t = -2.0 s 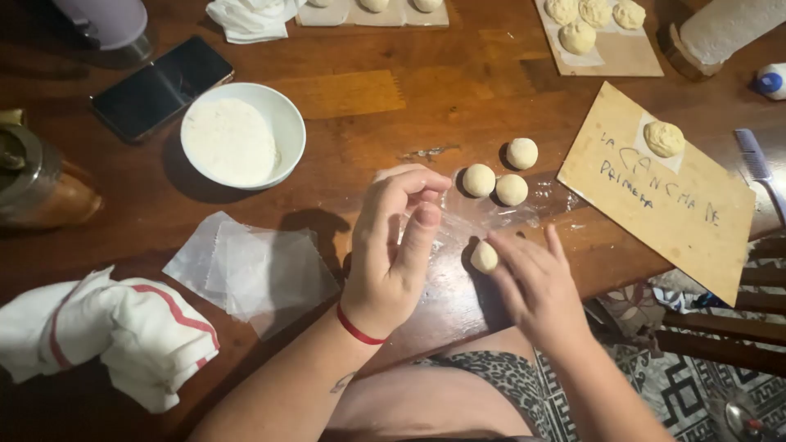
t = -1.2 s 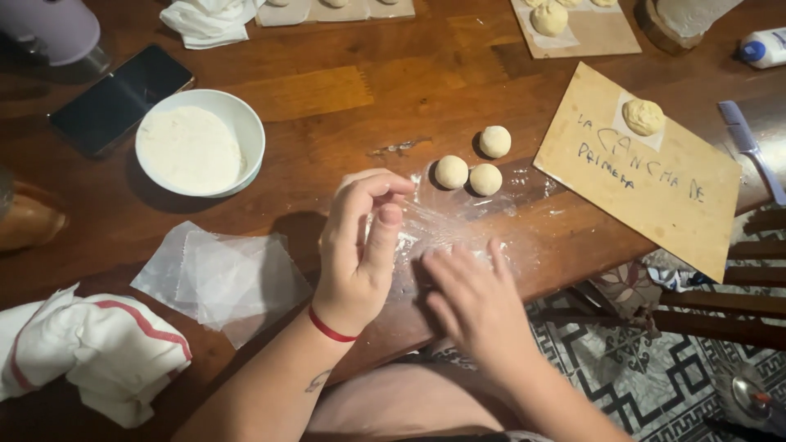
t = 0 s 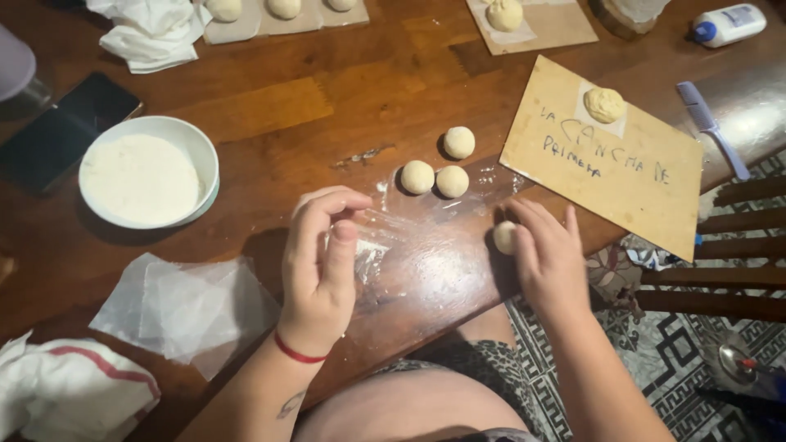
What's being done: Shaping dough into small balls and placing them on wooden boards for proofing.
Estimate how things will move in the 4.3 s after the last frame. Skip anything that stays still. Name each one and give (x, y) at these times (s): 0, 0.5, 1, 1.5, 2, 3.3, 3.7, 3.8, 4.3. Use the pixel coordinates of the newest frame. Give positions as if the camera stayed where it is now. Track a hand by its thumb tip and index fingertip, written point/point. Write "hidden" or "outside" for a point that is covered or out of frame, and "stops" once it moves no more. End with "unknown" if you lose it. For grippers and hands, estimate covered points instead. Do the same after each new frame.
small smooth dough ball: (506, 237) (519, 230) (526, 229) (533, 229) (525, 223) (526, 200) stops
yellowish lump of dough: (604, 104) (604, 104) (604, 104) (604, 104) (604, 104) (590, 98) (563, 98) (529, 116) (417, 217)
translucent plastic square: (601, 113) (601, 113) (601, 113) (601, 113) (601, 113) (578, 99) (550, 95) (516, 110) (400, 230)
left hand: (339, 221)/(363, 201) (361, 235)/(380, 215) (359, 233)/(377, 211) (360, 236)/(376, 218) (363, 236)/(379, 218) unknown
right hand: (516, 231)/(508, 205) (522, 215)/(521, 192) (492, 212)/(493, 182) (535, 242)/(539, 219) (534, 224)/(526, 214) (586, 105)/(603, 85) (560, 114)/(572, 92) (528, 132)/(538, 114) (429, 240)/(430, 206)

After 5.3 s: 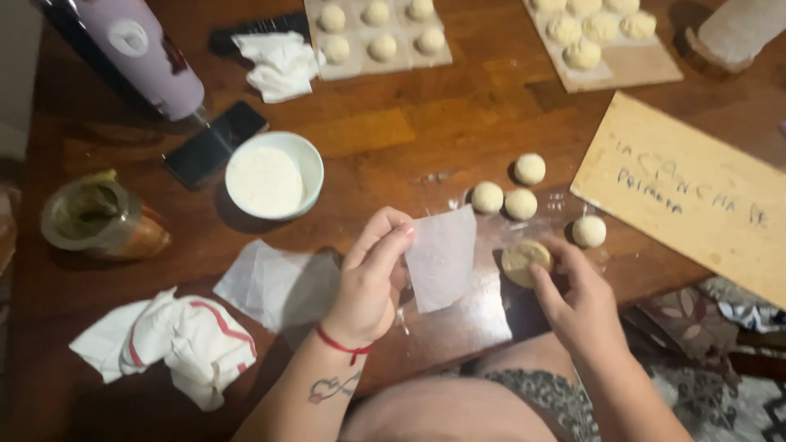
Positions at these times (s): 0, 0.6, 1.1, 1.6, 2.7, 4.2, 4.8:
yellowish lump of dough: (526, 262) (543, 258) (543, 258) (543, 258) (543, 258) (519, 266) (519, 256)
translucent plastic square: (441, 257) (479, 324) (476, 306) (476, 304) (477, 305) (272, 276) (310, 276)
left hand: (409, 227)/(417, 234) (448, 309)/(451, 310) (459, 389)/(456, 346) (456, 380)/(458, 345) (463, 373)/(460, 345) (238, 262)/(239, 291) (357, 315)/(334, 302)
right hand: (532, 267)/(543, 234) (500, 323)/(506, 278) (484, 368)/(475, 321) (469, 371)/(466, 310) (487, 370)/(486, 314) (525, 289)/(514, 272) (541, 265)/(549, 262)

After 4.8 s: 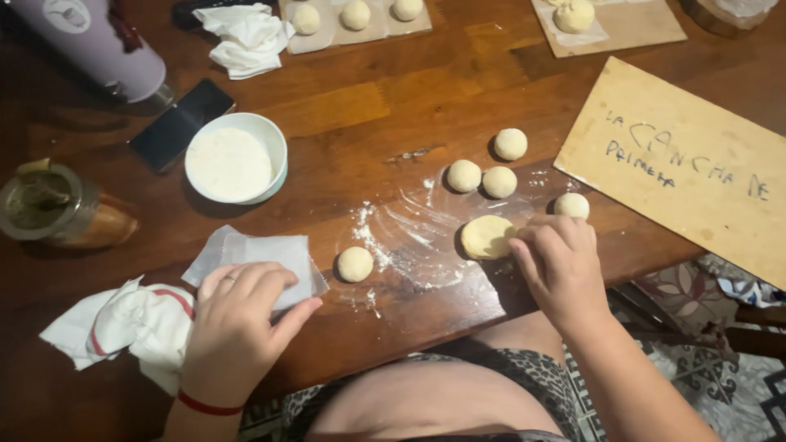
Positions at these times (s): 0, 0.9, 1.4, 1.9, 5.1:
yellowish lump of dough: (488, 237) (461, 244) (447, 243) (449, 243) (466, 234)
left hand: (316, 300)/(292, 288) (465, 254)/(464, 215) (452, 238)/(440, 202) (435, 223)/(447, 209) unknown
right hand: (512, 246)/(522, 242) (492, 230)/(477, 220) (467, 242)/(463, 230) (464, 253)/(466, 230) (475, 253)/(468, 240)

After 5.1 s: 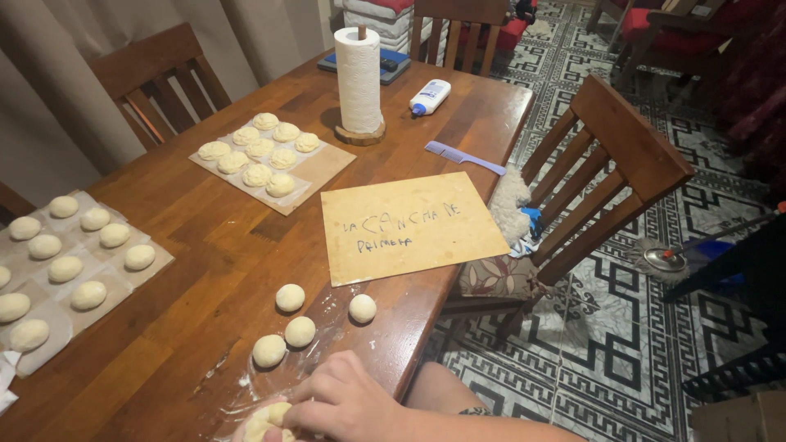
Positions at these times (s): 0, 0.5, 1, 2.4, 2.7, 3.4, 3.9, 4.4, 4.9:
yellowish lump of dough: (268, 422) (269, 419) (285, 415) (275, 428) (275, 434) (293, 405) (273, 436) (269, 438) outside
right hand: (292, 426)/(285, 417) (287, 429)/(287, 412) (299, 411)/(290, 399) (295, 437)/(284, 419) outside/(285, 426) (314, 407)/(312, 399) outside/(285, 424) outside/(291, 424) outside/(276, 433)

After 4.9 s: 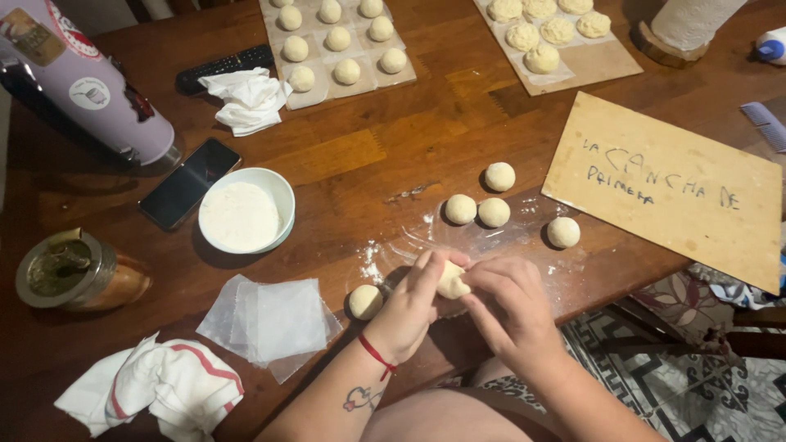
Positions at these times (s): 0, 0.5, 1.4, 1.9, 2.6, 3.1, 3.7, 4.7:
yellowish lump of dough: (448, 279) (462, 276) (460, 284) (463, 297) (453, 295) (448, 292) (441, 295) (460, 307)
left hand: (442, 257)/(465, 267) (472, 283)/(470, 254) (459, 277)/(474, 253) (463, 275)/(477, 283) (453, 265)/(470, 282) (449, 264)/(461, 285) (440, 264)/(462, 262) (458, 321)/(482, 252)
right hand: (465, 299)/(466, 280) (484, 293)/(488, 282) (465, 322)/(472, 288) (460, 327)/(481, 289) (467, 315)/(473, 293) (461, 313)/(465, 283) (469, 306)/(469, 278) (482, 300)/(449, 299)

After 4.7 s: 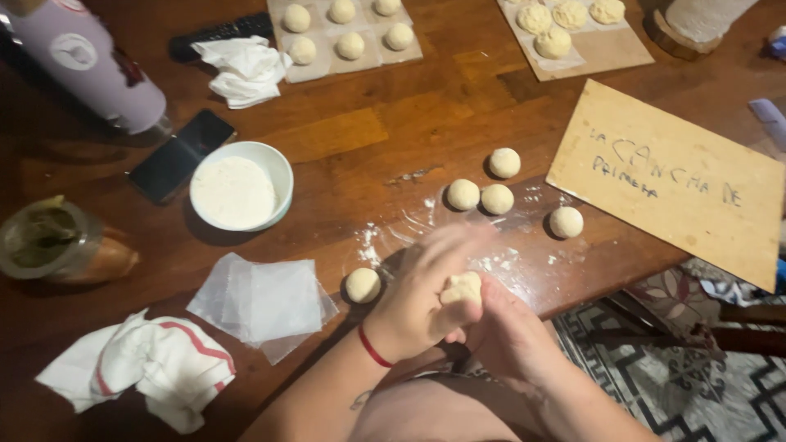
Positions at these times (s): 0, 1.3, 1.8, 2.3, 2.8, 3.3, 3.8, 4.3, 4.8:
yellowish lump of dough: (461, 292) hidden (510, 298) (484, 269) hidden hidden hidden (497, 302) (495, 307)
left hand: (465, 304)/(489, 236) (426, 259)/(436, 220) (425, 254)/(441, 224) (421, 249)/(439, 220) (430, 251)/(448, 229) (439, 264)/(457, 239) (442, 267)/(458, 236) (443, 267)/(457, 237) (448, 267)/(462, 238)
right hand: (485, 285)/(450, 284) (486, 280)/(486, 241) (547, 311)/(543, 270) (476, 278)/(474, 243) (442, 290)/(436, 252) (436, 304)/(426, 277) (457, 326)/(441, 292) (492, 317)/(485, 284) (500, 334)/(506, 286)

